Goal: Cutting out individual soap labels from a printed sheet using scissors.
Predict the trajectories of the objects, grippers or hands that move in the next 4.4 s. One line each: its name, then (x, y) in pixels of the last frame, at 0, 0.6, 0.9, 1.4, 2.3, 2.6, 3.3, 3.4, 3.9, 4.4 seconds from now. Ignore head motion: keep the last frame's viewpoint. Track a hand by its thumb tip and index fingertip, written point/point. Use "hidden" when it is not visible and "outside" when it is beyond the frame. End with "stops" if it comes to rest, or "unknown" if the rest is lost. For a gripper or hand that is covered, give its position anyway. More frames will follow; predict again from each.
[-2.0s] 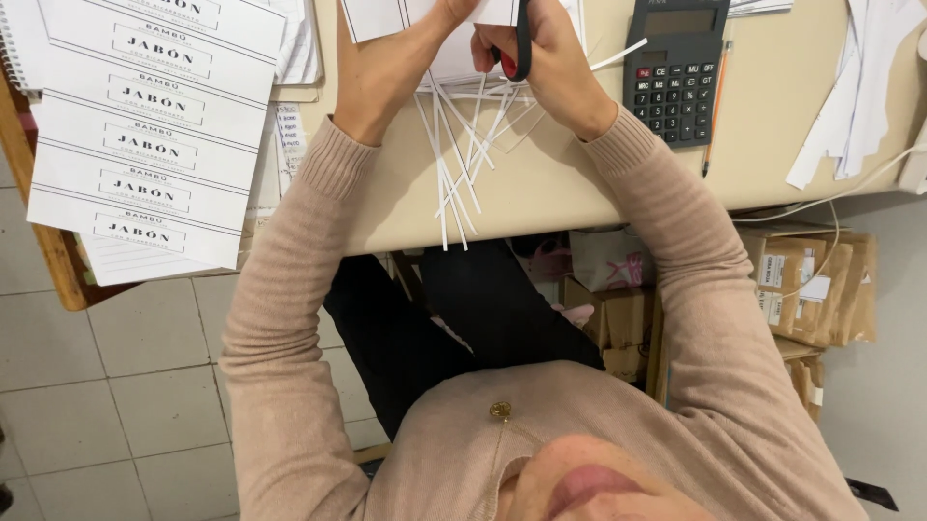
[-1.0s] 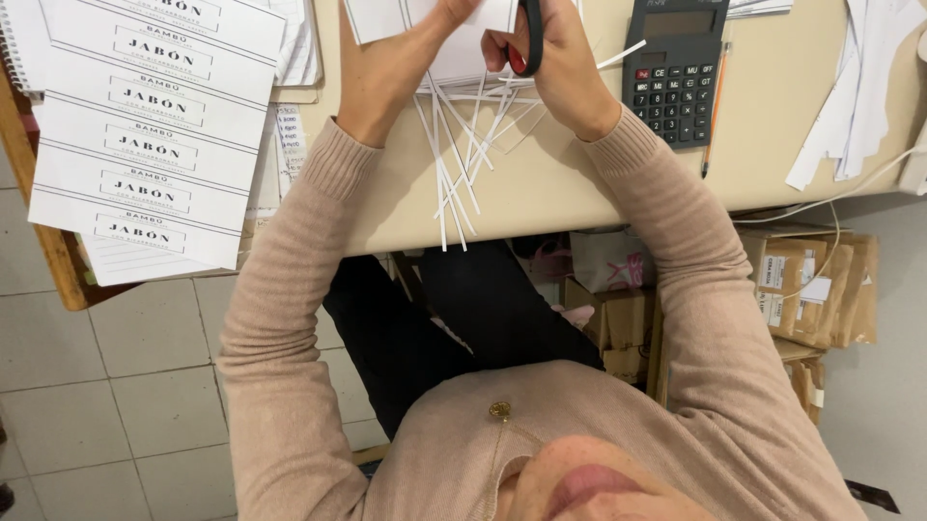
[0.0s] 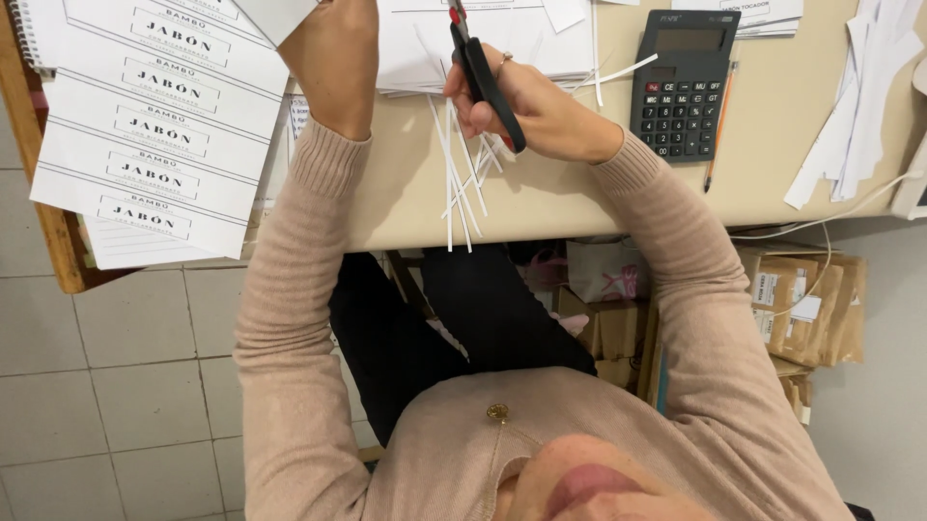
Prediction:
black and red scissors: (469, 55) (475, 50) (474, 48) (475, 46) (474, 42) (475, 41) (479, 32) (479, 32) (490, 25) (494, 25)
printed paper label piece: (278, 16) (290, 20) (292, 20) (295, 20) (295, 20) (297, 19) (316, 19) (316, 19) (332, 10) (341, 12)
left hand: outside/(348, 21) (348, 3)/(360, 20) (349, 4)/(360, 19) (352, 6)/(362, 27) (349, 5)/(360, 24) (351, 5)/(360, 22) (371, 15)/(361, 1) (370, 19)/(359, 4) (368, 1)/(379, 12) (396, 16)/(394, 20)
right hand: (474, 123)/(452, 96) (474, 112)/(456, 93) (470, 106)/(457, 92) (471, 105)/(464, 93) (464, 98)/(471, 95) (463, 94)/(475, 93) (470, 83)/(477, 84) (468, 82)/(478, 83) (481, 71)/(481, 70) (484, 62)/(486, 65)

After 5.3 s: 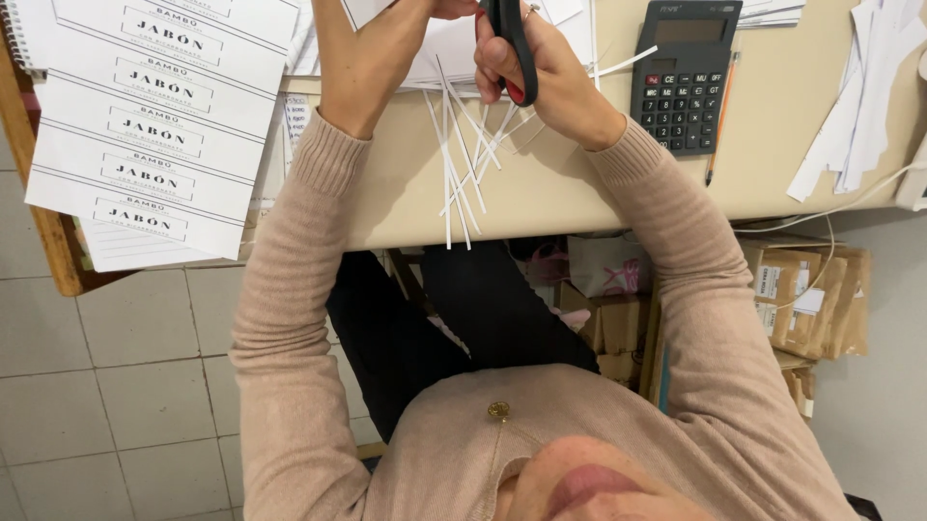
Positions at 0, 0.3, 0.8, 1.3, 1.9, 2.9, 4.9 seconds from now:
black and red scissors: (504, 19) (507, 19) (517, 20) (521, 22) (528, 23) (541, 24) (475, 36)
printed paper label piece: (365, 10) (368, 10) (382, 13) (388, 13) (399, 13) (416, 16) hidden
left hand: outside outside outside outside outside outside outside/(357, 1)
right hand: (491, 41)/(484, 48) (491, 43)/(489, 54) (503, 40)/(503, 56) (506, 38)/(507, 58) (510, 36)/(509, 56) (526, 23)/(500, 40) (477, 109)/(457, 68)

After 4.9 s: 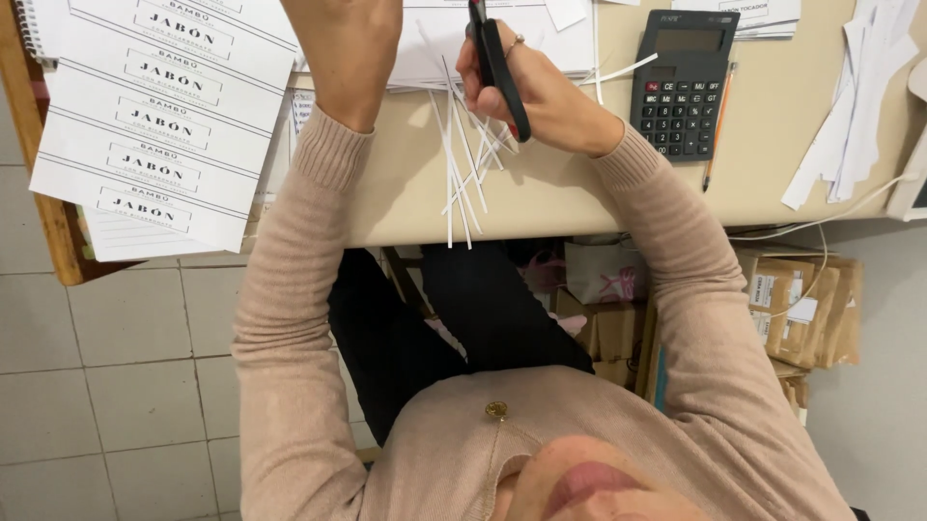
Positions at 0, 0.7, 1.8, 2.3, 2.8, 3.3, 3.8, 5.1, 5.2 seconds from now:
black and red scissors: (485, 39) (487, 39) (485, 33) (489, 23) (464, 39) (465, 41) (469, 50) (480, 49) (480, 49)
printed paper label piece: hidden hidden hidden hidden outside outside outside (431, 13) (432, 14)
left hand: outside/(368, 2) outside/(388, 17) outside/(389, 2) unknown
right hand: (487, 109)/(465, 71) (492, 106)/(472, 82) (472, 89)/(483, 85) (471, 79)/(489, 77) (462, 99)/(477, 87) (461, 99)/(479, 88) (468, 123)/(468, 103) (468, 104)/(475, 93) (468, 102)/(478, 94)

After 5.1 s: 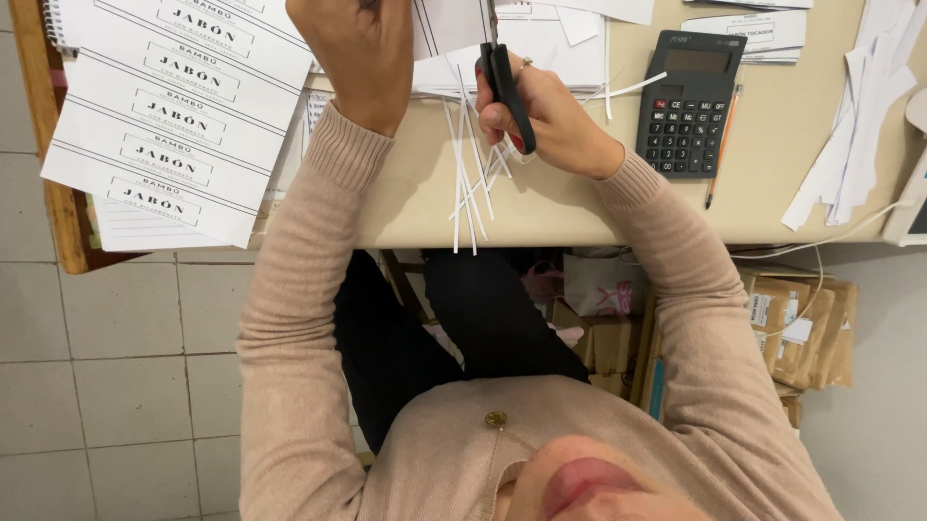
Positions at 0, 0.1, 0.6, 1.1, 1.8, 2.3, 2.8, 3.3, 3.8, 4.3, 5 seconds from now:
black and red scissors: (494, 61) (494, 61) (504, 53) (510, 52) (520, 46) (522, 45) (524, 41) (529, 30) (466, 84) (458, 87) (459, 79)
printed paper label piece: (449, 25) (449, 25) (457, 29) (467, 31) (478, 37) (482, 39) (484, 40) (474, 40) (428, 31) (378, 20) (374, 15)
left hand: outside/(379, 18) outside/(377, 22) outside/(382, 17) outside/(409, 9) outside/(430, 4) outside outside outside/(432, 0) unknown
right hand: (480, 113)/(486, 103) (480, 111)/(489, 104) (486, 104)/(491, 101) (485, 102)/(488, 101) (498, 100)/(489, 88) (490, 95)/(492, 91) (495, 86)/(490, 84) (508, 69)/(504, 73) (466, 160)/(444, 127) (457, 150)/(444, 128) (459, 143)/(458, 129)

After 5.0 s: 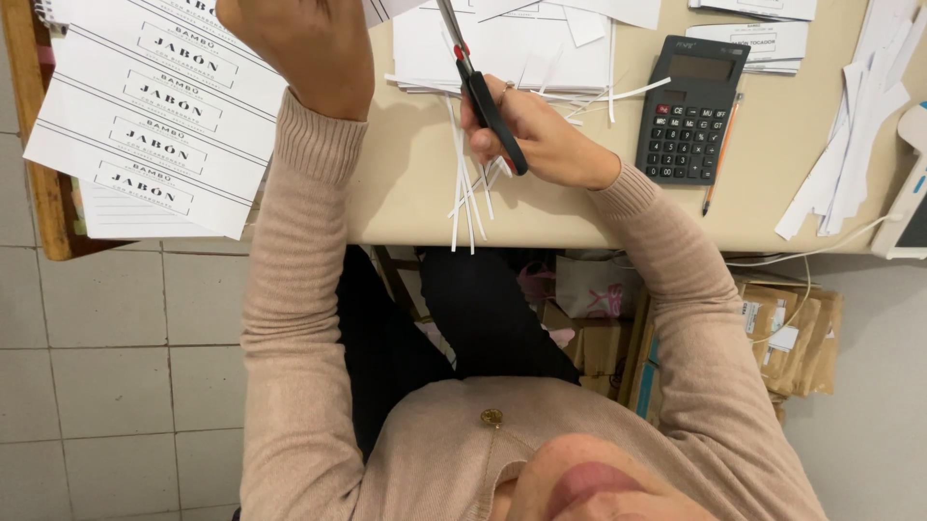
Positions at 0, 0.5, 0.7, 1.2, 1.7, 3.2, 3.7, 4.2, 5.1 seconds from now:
black and red scissors: (471, 77) (473, 73) (472, 72) (471, 70) (485, 62) (501, 67) (513, 62) (518, 61) (525, 54)
printed paper label piece: (388, 9) (387, 5) (386, 6) (399, 4) (431, 12) (462, 42) (477, 50) (483, 55) hidden
left hand: outside/(317, 9) outside outside (319, 59)/(308, 93) (332, 101)/(318, 133) outside/(396, 31) outside/(418, 31) outside/(434, 23) unknown
right hand: (468, 141)/(467, 127) (469, 136)/(479, 129) (468, 135)/(481, 128) (466, 130)/(482, 126) (477, 125)/(488, 123) (486, 121)/(489, 118) (490, 113)/(484, 111) (491, 107)/(486, 107) (497, 97)/(487, 84)

